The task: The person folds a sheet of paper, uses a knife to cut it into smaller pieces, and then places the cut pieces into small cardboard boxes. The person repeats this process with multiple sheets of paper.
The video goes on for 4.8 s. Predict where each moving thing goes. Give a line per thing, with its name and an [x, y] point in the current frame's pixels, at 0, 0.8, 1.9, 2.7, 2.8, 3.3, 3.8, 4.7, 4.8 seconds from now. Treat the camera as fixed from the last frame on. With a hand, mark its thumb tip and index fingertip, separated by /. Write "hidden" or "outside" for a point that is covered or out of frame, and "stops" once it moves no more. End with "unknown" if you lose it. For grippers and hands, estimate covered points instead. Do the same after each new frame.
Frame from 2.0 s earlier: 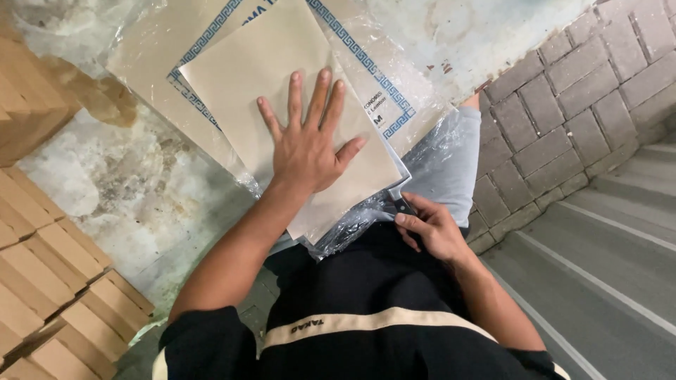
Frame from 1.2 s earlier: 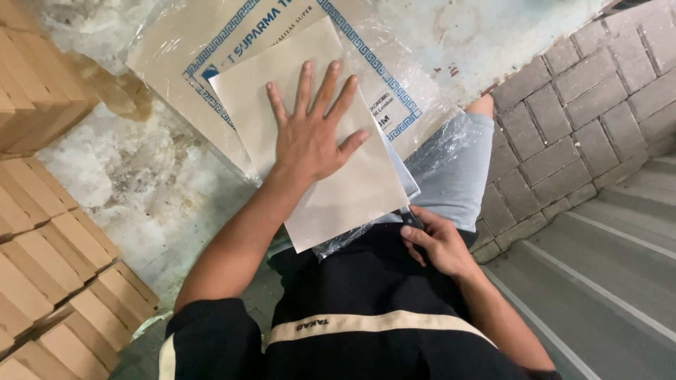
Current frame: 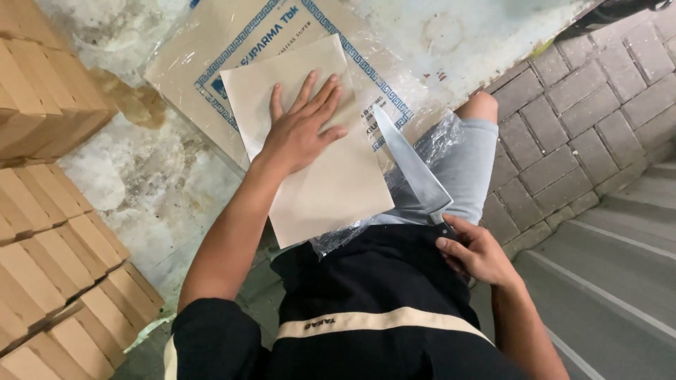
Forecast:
kitchen knife with black handle: [421, 179] [425, 166] [385, 152] [394, 164] [392, 165] [395, 158] [408, 139] outside outside
brown paper sheet: [306, 142] [299, 129] [305, 134] [327, 161] [325, 162] [327, 166] [326, 163] [326, 176] [326, 175]
left hand: [345, 125]/[341, 83] [355, 211]/[353, 197] [347, 88]/[334, 45] [378, 127]/[372, 83] [378, 127]/[372, 83] [378, 126]/[375, 83] [378, 127]/[373, 81] [329, 115]/[314, 60] [328, 113]/[314, 68]
right hand: [440, 241]/[432, 220] [441, 235]/[433, 214] [397, 205]/[389, 202] [392, 212]/[382, 205] [390, 211]/[382, 202] [394, 204]/[386, 193] [409, 191]/[401, 178] [457, 59]/[469, 21] [446, 72]/[457, 34]

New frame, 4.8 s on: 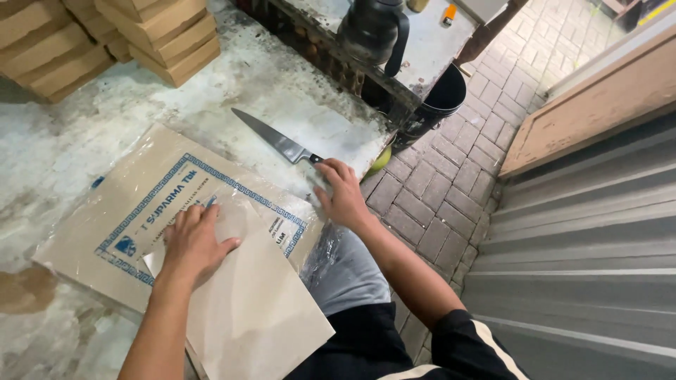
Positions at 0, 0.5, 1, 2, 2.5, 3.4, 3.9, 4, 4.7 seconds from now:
brown paper sheet: [247, 296] [246, 291] [263, 287] [257, 237] [207, 298] [238, 295] [210, 258] [210, 247] [209, 241]
brown paper sheet: hidden [294, 351] [307, 346] [141, 232] [129, 254] stops
left hand: [237, 241]/[218, 210] [226, 226]/[230, 216] [163, 235]/[183, 223] [173, 235]/[206, 206] [152, 343]/[152, 306] [206, 336]/[213, 325] [206, 324]/[207, 320] [205, 311]/[201, 329] [193, 301]/[194, 319]
right hand: [318, 190]/[316, 167] [295, 261]/[291, 225] [292, 246]/[303, 248] [315, 253]/[306, 259] [311, 236]/[299, 194] [302, 288]/[294, 280] [290, 251]/[295, 248] [289, 242]/[304, 240] [261, 238]/[279, 232]

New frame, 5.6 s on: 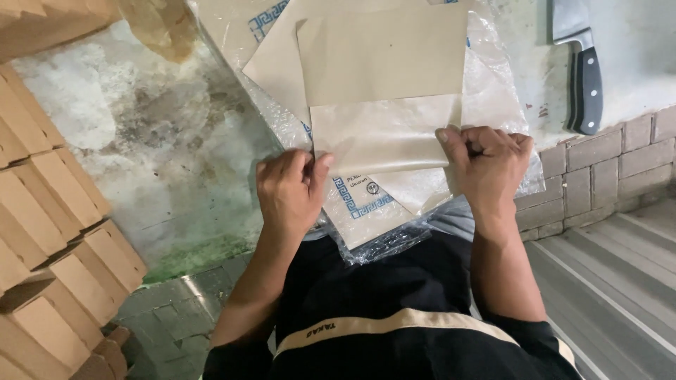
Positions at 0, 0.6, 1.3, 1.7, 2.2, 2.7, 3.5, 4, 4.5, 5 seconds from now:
brown paper sheet: [383, 93] [385, 91] [387, 89] [384, 89] [383, 89] [389, 102] [385, 141] [393, 158] [403, 182] [396, 165]
left hand: [334, 154]/[312, 173] [362, 151]/[361, 120] [378, 148]/[374, 114] [378, 147]/[373, 111] [378, 168]/[368, 110] [379, 176]/[393, 132] [327, 219]/[347, 205] [329, 231]/[336, 221] [348, 246]/[353, 243] [327, 200]/[339, 197]
right hand: [439, 130]/[460, 144] [437, 128]/[462, 139] [440, 130]/[463, 141] [437, 141]/[472, 124] [386, 167]/[415, 109] [490, 166]/[553, 119] [443, 212]/[450, 171] [446, 229]/[449, 196] [460, 196]/[456, 178] [462, 175]/[452, 170]

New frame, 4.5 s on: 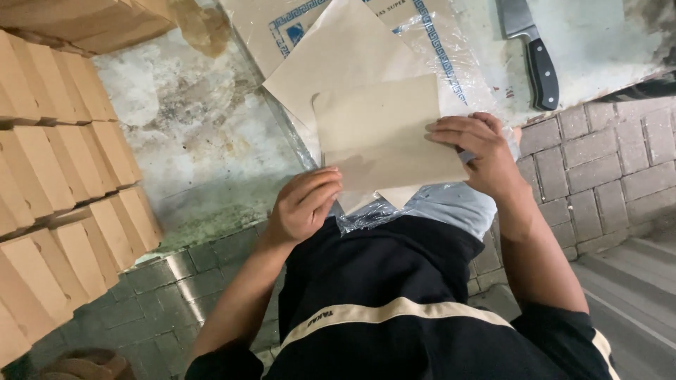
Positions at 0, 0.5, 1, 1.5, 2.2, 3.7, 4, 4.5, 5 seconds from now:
kitchen knife with black handle: [521, 25] [521, 25] [521, 25] [521, 25] [521, 25] [551, 126] [505, 189] [482, 197] [453, 180]
brown paper sheet: [386, 135] [381, 128] [375, 110] [372, 115] [366, 115] [368, 90] [385, 59] [418, 68] [419, 100]
left hand: [339, 190]/[344, 186] [323, 155]/[334, 156] [327, 137]/[312, 125] [324, 143]/[326, 121] [349, 152]/[360, 112] [367, 142]/[368, 132] [385, 113]/[390, 106] [422, 127]/[425, 119] [453, 153]/[457, 105]
right hand: [437, 151]/[431, 135] [439, 139]/[430, 135] [427, 127]/[442, 128] [424, 124]/[439, 127] [354, 148]/[350, 90] [538, 163]/[562, 150] [505, 249]/[512, 217] [484, 254]/[484, 225] [454, 238]/[460, 207]

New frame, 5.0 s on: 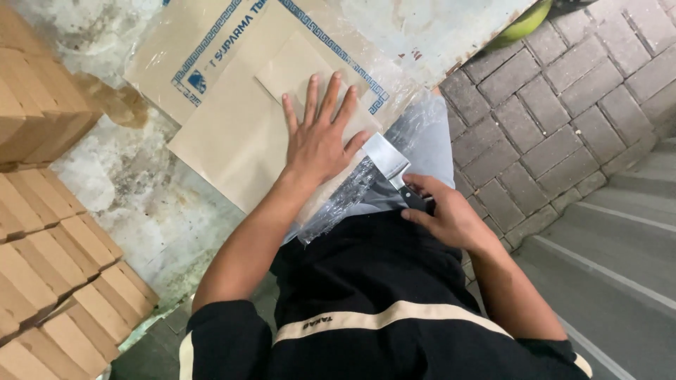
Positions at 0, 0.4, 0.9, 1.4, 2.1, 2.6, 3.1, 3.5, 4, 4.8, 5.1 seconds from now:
kitchen knife with black handle: [384, 156] [385, 149] [386, 138] [388, 150] [393, 167] [392, 160] [388, 158] [382, 142] [454, 95] [398, 96] [391, 99]
brown paper sheet: [315, 95] [316, 91] [316, 79] [323, 94] [337, 121] [338, 128] [342, 141] [341, 137] [341, 135] [320, 122] [341, 136]
small brown paper piece: hidden hidden hidden hidden hidden hidden hidden hidden hidden [248, 124] [273, 143]
left hand: [369, 131]/[355, 85] [369, 131]/[357, 77] [366, 130]/[357, 78] [369, 140]/[361, 84] [366, 137]/[343, 83] [367, 145]/[352, 89] [364, 130]/[344, 76] [363, 133]/[348, 76] [354, 130]/[322, 66] [312, 173]/[281, 194] [337, 200]/[309, 203]
right hand: [406, 212]/[404, 179] [391, 193]/[389, 191] [400, 192]/[392, 178] [399, 192]/[390, 175] [397, 204]/[388, 195] [397, 201]/[389, 190] [388, 200]/[380, 182] [389, 192]/[381, 184] [443, 167]/[440, 160] [379, 165]/[393, 141] [361, 157]/[382, 138]

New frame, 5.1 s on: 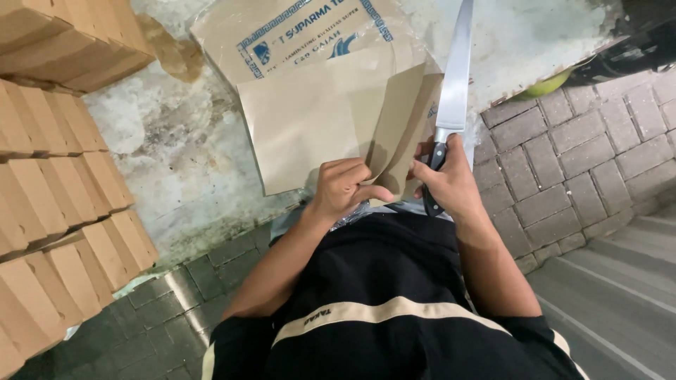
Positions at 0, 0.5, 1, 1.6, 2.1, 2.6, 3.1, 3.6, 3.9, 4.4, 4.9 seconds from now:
kitchen knife with black handle: [452, 111] [463, 92] [517, 80] [443, 101] [430, 214] [404, 172] [402, 157] [420, 147] [450, 177] [438, 198] [421, 204]
brown paper sheet: [404, 132] [403, 129] [410, 121] [393, 99] [359, 70] [358, 76] [355, 71] [358, 72] [368, 102] [363, 101] [371, 104]
small brown paper piece: [364, 116] [339, 119] [339, 119] [339, 119] [339, 119] [339, 119] hidden hidden hidden hidden hidden
brown paper strip: hidden hidden hidden [396, 148] [396, 148] [396, 148] [396, 148] [396, 148] [398, 173] [375, 188] [375, 188]
left hand: [393, 188]/[360, 187] [327, 140]/[313, 127] [307, 69]/[312, 27] [393, 135]/[372, 109] [361, 83]/[342, 71] [371, 93]/[334, 44] [396, 111]/[387, 68] [397, 117]/[388, 69] [399, 183]/[387, 110] [379, 158]/[381, 118] [388, 150]/[388, 119]
right hand: [412, 157]/[433, 145] [415, 149]/[438, 135] [461, 143]/[480, 124] [423, 138]/[425, 141] [448, 253]/[456, 268] [409, 211]/[403, 216] [404, 193]/[404, 206] [420, 187]/[416, 198] [451, 223]/[442, 228] [449, 243]/[443, 244] [440, 250]/[428, 250]

